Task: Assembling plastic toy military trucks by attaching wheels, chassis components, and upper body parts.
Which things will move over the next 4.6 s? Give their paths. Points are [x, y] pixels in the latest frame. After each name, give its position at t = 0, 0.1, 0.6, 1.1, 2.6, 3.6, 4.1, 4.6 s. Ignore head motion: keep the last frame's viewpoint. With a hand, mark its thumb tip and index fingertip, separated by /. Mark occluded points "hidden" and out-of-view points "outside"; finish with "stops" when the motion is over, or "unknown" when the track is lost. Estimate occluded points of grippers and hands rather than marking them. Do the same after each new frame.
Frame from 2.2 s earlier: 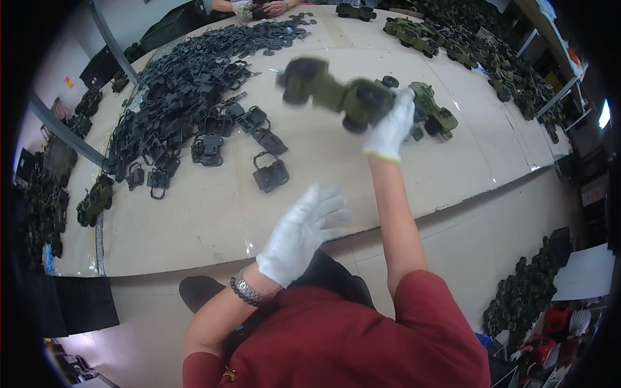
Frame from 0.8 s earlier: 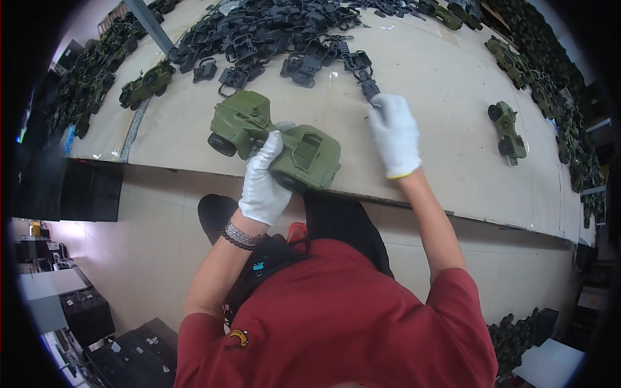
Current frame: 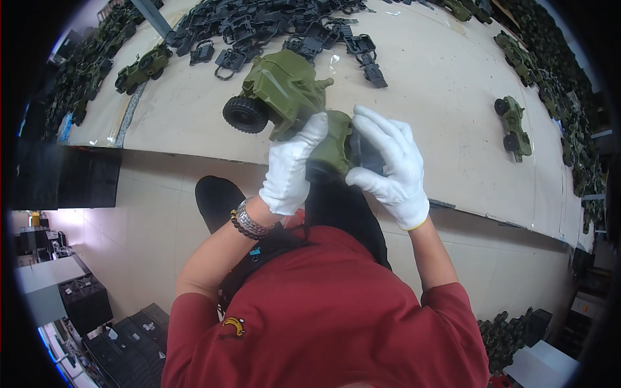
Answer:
green toy truck: [301, 114] [303, 111] [310, 108] [307, 143] [459, 20] stops
green toy truck: [513, 128] [513, 128] [513, 128] [513, 128] [508, 137] [570, 164] stops
black plastic seat part: [363, 150] [364, 155] [359, 150] [394, 136] hidden hidden hidden hidden
left hand: [320, 117]/[321, 105] [324, 119]/[323, 106] [341, 126]/[332, 107] [328, 115]/[367, 123] [385, 169]/[393, 171] [372, 205]/[403, 173] [371, 197]/[397, 187] [370, 208]/[391, 203]
right hand: [343, 179]/[359, 122] [343, 185]/[361, 126] [344, 185]/[355, 120] [351, 180]/[403, 117] [508, 162]/[518, 143] [513, 130]/[520, 134] [526, 90]/[532, 85] [524, 80]/[527, 69]

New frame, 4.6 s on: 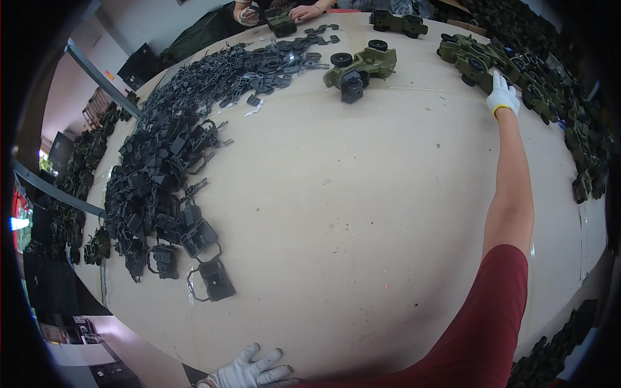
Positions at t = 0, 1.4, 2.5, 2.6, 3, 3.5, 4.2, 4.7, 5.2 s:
green toy truck: [480, 74] [499, 105] outside outside [163, 387] [159, 338] [164, 349] [146, 355] [137, 371]
black plastic seat part: [213, 279] [213, 279] hidden hidden hidden [224, 263] [279, 319] [192, 376] [190, 384]
left hand: [276, 382]/[295, 379] [270, 375]/[294, 373] [254, 349]/[265, 338] [236, 357]/[242, 347] [158, 354]/[195, 346] [141, 329]/[167, 319] [157, 334]/[175, 323] [163, 354]/[169, 335] [165, 369]/[164, 351]
right hand: [498, 94]/[497, 73] [476, 111]/[480, 77] outside outside [216, 384]/[168, 373] [227, 274]/[229, 251] [269, 314]/[278, 282] [203, 377]/[173, 360] [198, 387]/[172, 367]

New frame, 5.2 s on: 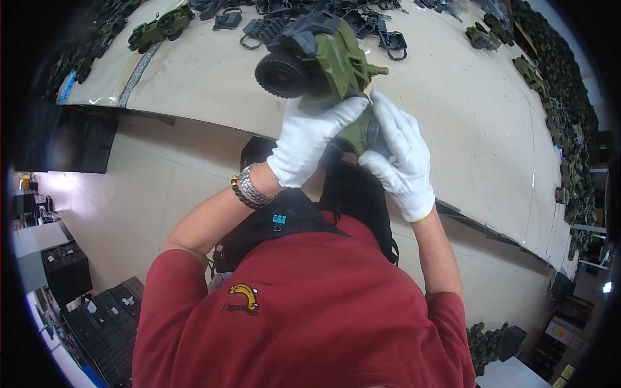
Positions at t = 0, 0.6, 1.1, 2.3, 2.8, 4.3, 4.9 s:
green toy truck: [330, 82] [351, 122] [481, 85] hidden hidden hidden hidden
left hand: [360, 105]/[356, 88] [360, 101]/[390, 112] [412, 168]/[408, 143] [367, 169]/[414, 154] [369, 195]/[416, 170] [467, 214]/[497, 197] [443, 163]/[468, 168]
right hand: [357, 158]/[373, 104] [353, 163]/[404, 114] [504, 119]/[494, 104] [491, 189]/[489, 190] [488, 186]/[487, 187] [428, 316]/[418, 315] [410, 318]/[398, 319]

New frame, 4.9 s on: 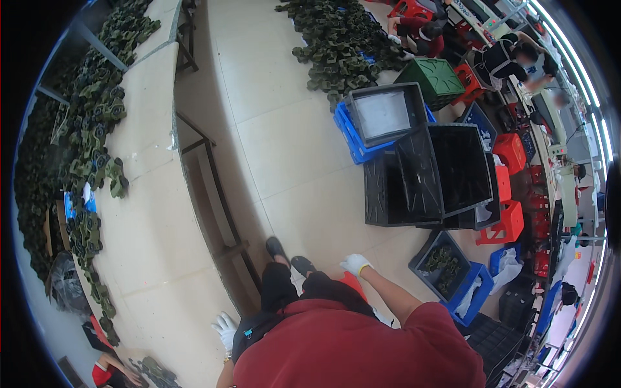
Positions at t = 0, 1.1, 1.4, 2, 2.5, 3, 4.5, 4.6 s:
green toy truck: [116, 178] [116, 178] [116, 178] [116, 178] [116, 178] [116, 178] [253, 83] [263, 83]
left hand: [235, 325]/[219, 312] [216, 215]/[208, 202] [254, 251]/[239, 252] [244, 227]/[238, 231] [206, 217]/[210, 222] [140, 155]/[137, 164] [188, 82]/[182, 74] [193, 82]/[189, 75]
right hand: [339, 264]/[345, 264] [330, 155]/[336, 159] [336, 111]/[338, 115] [265, 96]/[270, 99] [196, 86]/[198, 88] [136, 80]/[134, 82] [262, 58]/[255, 66] [271, 59]/[265, 66]

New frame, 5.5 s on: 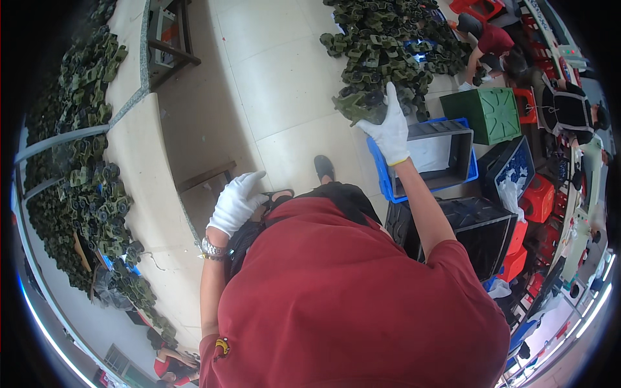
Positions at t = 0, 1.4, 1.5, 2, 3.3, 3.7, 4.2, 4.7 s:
green toy truck: [134, 253] [134, 253] [134, 253] [134, 253] [131, 261] [154, 278] [182, 290] [159, 298]
green toy truck: hidden hidden hidden hidden [81, 190] [116, 241] [125, 277] [125, 277]
green toy truck: [120, 230] [120, 230] [120, 230] [120, 230] [120, 229] [133, 256] [156, 283] [130, 294]
green toy truck: [118, 206] [118, 206] [118, 206] [118, 206] [118, 206] [131, 225] [150, 261] [171, 260]
green toy truck: [111, 249] [111, 249] [111, 249] [111, 249] [111, 249] [111, 249] [111, 249] [123, 244]
left hand: [264, 196]/[262, 173] [221, 218]/[211, 201] [204, 231]/[193, 215] [180, 256]/[172, 250] [134, 232]/[126, 227] [148, 254]/[143, 248] [178, 290]/[171, 286] [194, 264]/[196, 276]
right hand: [361, 121]/[393, 83] [282, 152]/[285, 152] [265, 147]/[269, 146] [150, 163]/[152, 158] [93, 181]/[91, 175] [129, 228]/[118, 226] [107, 250]/[108, 251] [114, 251]/[107, 246]

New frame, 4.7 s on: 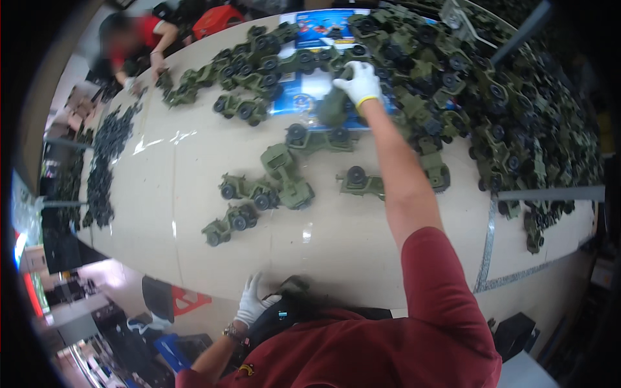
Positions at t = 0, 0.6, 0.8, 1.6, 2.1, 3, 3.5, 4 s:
green toy truck: [294, 289] [274, 276] [237, 256] [247, 254] [247, 254] hidden hidden hidden
green toy truck: [338, 100] [352, 132] [352, 132] hidden hidden hidden hidden hidden
green toy truck: hidden hidden hidden hidden hidden [488, 211] [488, 211] [477, 221]
left hand: [279, 298]/[258, 272] [261, 287]/[251, 284] [226, 257]/[218, 251] [417, 98]/[412, 71] [480, 93]/[478, 65] [388, 92]/[399, 78] [264, 102]/[279, 80] [177, 244]/[171, 247]
right hand: [335, 82]/[350, 65] [504, 87]/[524, 92] [505, 93]/[502, 93] [496, 156]/[501, 152] [484, 135]/[495, 136] [420, 153]/[428, 140] [340, 154]/[333, 154] [471, 233]/[490, 212]

